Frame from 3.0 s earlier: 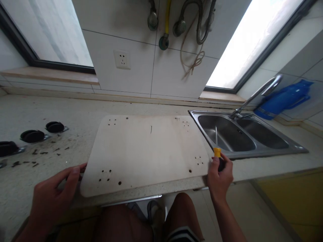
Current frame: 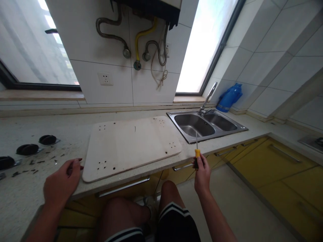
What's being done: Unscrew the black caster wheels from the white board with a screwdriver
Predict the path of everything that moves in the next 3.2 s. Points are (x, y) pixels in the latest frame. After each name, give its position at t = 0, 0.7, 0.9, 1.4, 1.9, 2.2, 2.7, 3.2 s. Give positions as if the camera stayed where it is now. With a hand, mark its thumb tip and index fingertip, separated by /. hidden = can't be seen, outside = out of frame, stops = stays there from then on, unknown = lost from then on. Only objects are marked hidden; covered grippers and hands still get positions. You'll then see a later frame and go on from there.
yellow and black screwdriver: (197, 152) (179, 155) (193, 154) (178, 150) (146, 139) (160, 130) (166, 132) (174, 131)
right hand: (198, 155)/(196, 151) (171, 149)/(171, 148) (186, 146)/(185, 143) (175, 145)/(172, 142) (139, 141)/(140, 135) (155, 131)/(156, 126) (161, 132)/(163, 128) (174, 124)/(165, 126)

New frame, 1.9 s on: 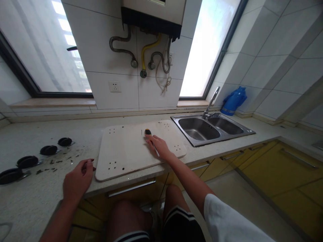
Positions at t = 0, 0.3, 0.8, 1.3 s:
yellow and black screwdriver: (152, 142) (165, 133) (171, 135) (179, 134)
right hand: (145, 144)/(146, 138) (160, 134)/(161, 129) (166, 135)/(168, 131) (179, 128)/(170, 129)

